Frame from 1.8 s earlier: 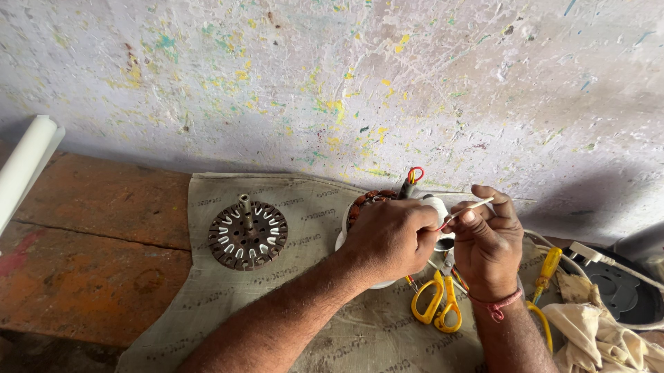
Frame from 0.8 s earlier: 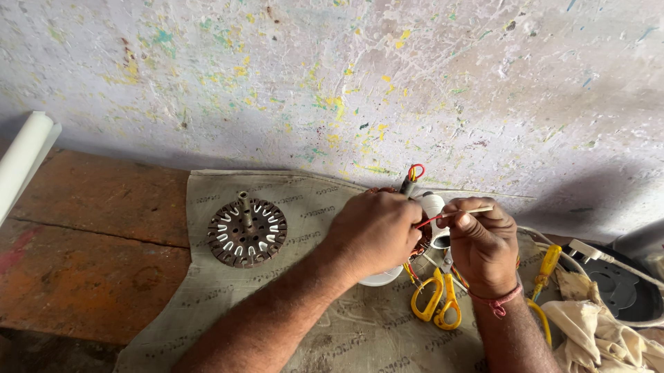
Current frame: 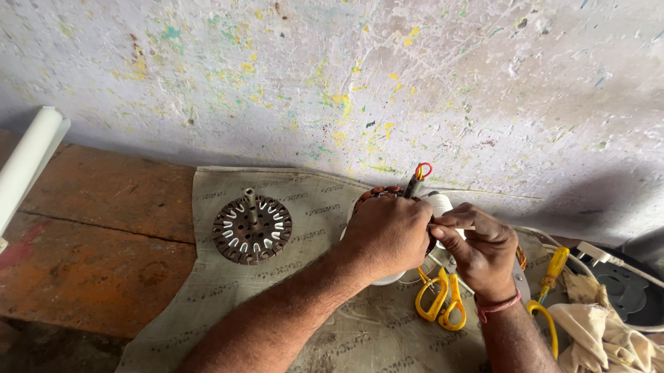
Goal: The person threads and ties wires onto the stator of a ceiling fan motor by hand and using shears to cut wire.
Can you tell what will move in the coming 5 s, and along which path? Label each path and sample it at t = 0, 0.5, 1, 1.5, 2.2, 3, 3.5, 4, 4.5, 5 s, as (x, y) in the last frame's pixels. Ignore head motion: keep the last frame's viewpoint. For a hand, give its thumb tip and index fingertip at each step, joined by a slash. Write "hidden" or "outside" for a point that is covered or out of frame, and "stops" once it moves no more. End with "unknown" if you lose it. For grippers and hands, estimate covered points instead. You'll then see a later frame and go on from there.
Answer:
copper-wound fan stator with shaft and lead wires: (394, 209) (395, 210) (398, 211) (404, 235) (395, 234) (390, 231) (402, 226) (388, 229) (389, 205) (410, 203)
thin white insulation sleeve: (435, 223) (442, 222) (436, 226) (423, 249) stops
left hand: (423, 235)/(416, 226) (428, 230)/(418, 230) (426, 229)/(415, 231) (390, 180)/(393, 173) (356, 197)/(375, 195) (339, 202)/(368, 201) (342, 262)/(327, 244) (295, 287)/(282, 280) (291, 295)/(279, 294) outside
right hand: (435, 232)/(438, 226) (479, 221)/(475, 214) (481, 218)/(471, 225) (477, 212)/(459, 205) (430, 214)/(424, 226) (439, 222)/(423, 216) (447, 215)/(431, 215) (438, 211)/(416, 213) (436, 195)/(416, 192) (457, 195)/(434, 192)

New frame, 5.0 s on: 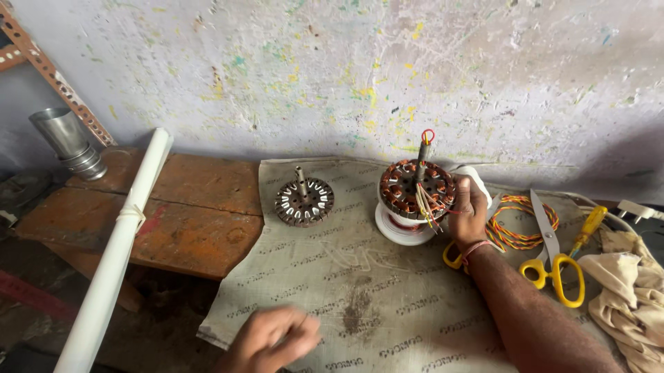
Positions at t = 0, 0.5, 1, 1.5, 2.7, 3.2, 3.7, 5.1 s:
copper-wound fan stator with shaft and lead wires: (417, 189) (409, 211) (398, 219) (400, 215) (397, 211) (401, 202) (402, 201) (393, 206)
thin white insulation sleeve: (431, 201) (431, 201) (431, 201) (431, 201) (431, 201) hidden hidden (399, 192)
left hand: (309, 340)/(305, 347) (367, 194)/(381, 178) (349, 210)/(367, 188) (353, 210)/(372, 188) (360, 231)/(363, 201) (437, 269)/(442, 228) (436, 260)/(445, 222) (388, 193)/(387, 189)
right hand: (464, 179)/(445, 179) (457, 201)/(437, 197) (449, 205)/(430, 201) (450, 204)/(432, 205) (444, 210)/(426, 201) (449, 204)/(429, 199) (450, 201)/(431, 196) (425, 252)/(417, 240)

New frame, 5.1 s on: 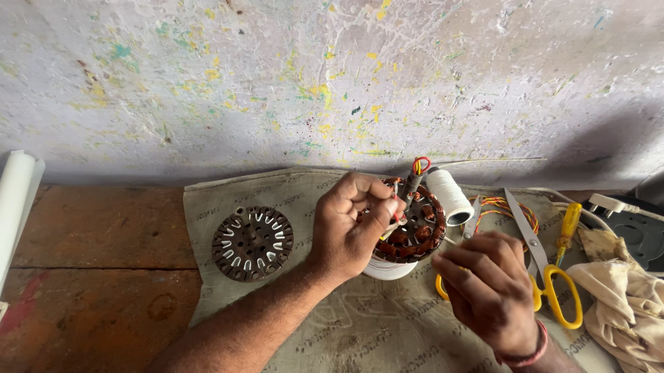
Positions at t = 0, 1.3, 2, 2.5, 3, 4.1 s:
thin white insulation sleeve: (394, 195) hidden (388, 237) (389, 238) hidden hidden
left hand: (389, 202)/(387, 198) (408, 222)/(406, 211) (413, 229)/(413, 218) (422, 237)/(422, 223) (420, 254)/(421, 252) (443, 265)/(443, 258)
right hand: (440, 268)/(433, 258) (437, 243)/(440, 227) (435, 147)/(442, 142) (437, 244)/(446, 226) (471, 276)/(475, 270) (451, 273)/(447, 270)

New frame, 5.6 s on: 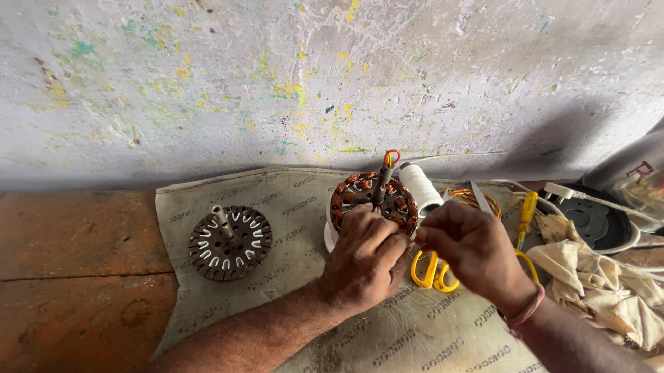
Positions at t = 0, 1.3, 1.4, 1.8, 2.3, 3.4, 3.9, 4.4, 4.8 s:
right hand: (424, 232)/(427, 228) (418, 262)/(416, 261) (423, 263)/(421, 256) (422, 268)/(421, 263) (421, 254)/(420, 245) (416, 264)/(421, 263) (423, 268)/(423, 261) (423, 246)/(423, 240) (425, 247)/(425, 241)

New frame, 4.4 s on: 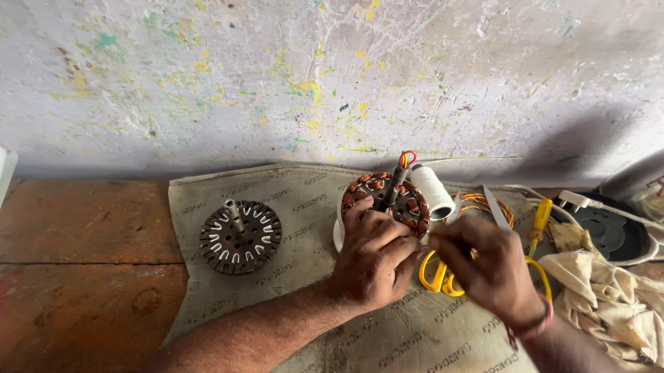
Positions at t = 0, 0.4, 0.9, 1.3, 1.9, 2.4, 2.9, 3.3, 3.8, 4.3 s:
copper-wound fan stator with shaft and lead wires: (386, 209) (386, 210) (392, 210) (394, 209) (392, 207) (391, 207) (392, 180) (389, 178) stops
wide white plastic wire reel: (339, 234) (339, 234) (339, 234) (339, 234) (339, 234) (339, 234) (349, 206) (344, 204) stops
left hand: (415, 255)/(416, 247) (415, 253)/(416, 247) (422, 254)/(421, 249) (425, 255)/(424, 250) (420, 254)/(421, 247) (424, 251)/(422, 246) (419, 213)/(417, 208) (420, 214)/(415, 207) (416, 210)/(414, 205) (416, 209)/(415, 202)
right hand: (439, 245)/(439, 239) (441, 247)/(441, 241) (438, 251)/(441, 247) (439, 253)/(441, 250) (440, 261)/(442, 255) (420, 275)/(424, 265) (403, 215)/(409, 216) (451, 211)/(432, 184) (436, 213)/(433, 199) (437, 214)/(434, 201)

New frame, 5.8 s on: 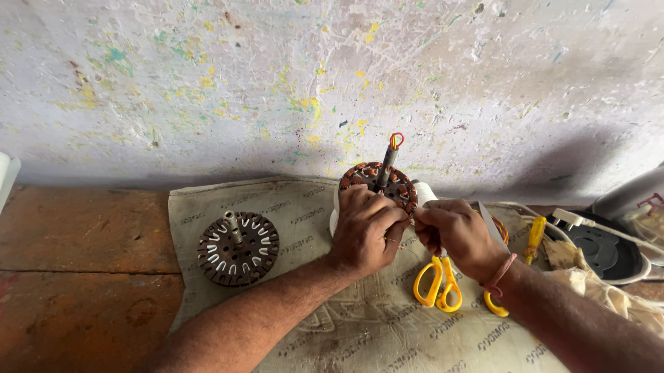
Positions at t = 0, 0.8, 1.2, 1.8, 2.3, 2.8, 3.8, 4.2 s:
right hand: (422, 216)/(429, 230) (427, 218)/(433, 228) (423, 229)/(417, 216) (434, 235)/(426, 211) (435, 210)/(432, 223) (418, 212)/(417, 231) (430, 233)/(419, 217) (431, 210)/(429, 227)

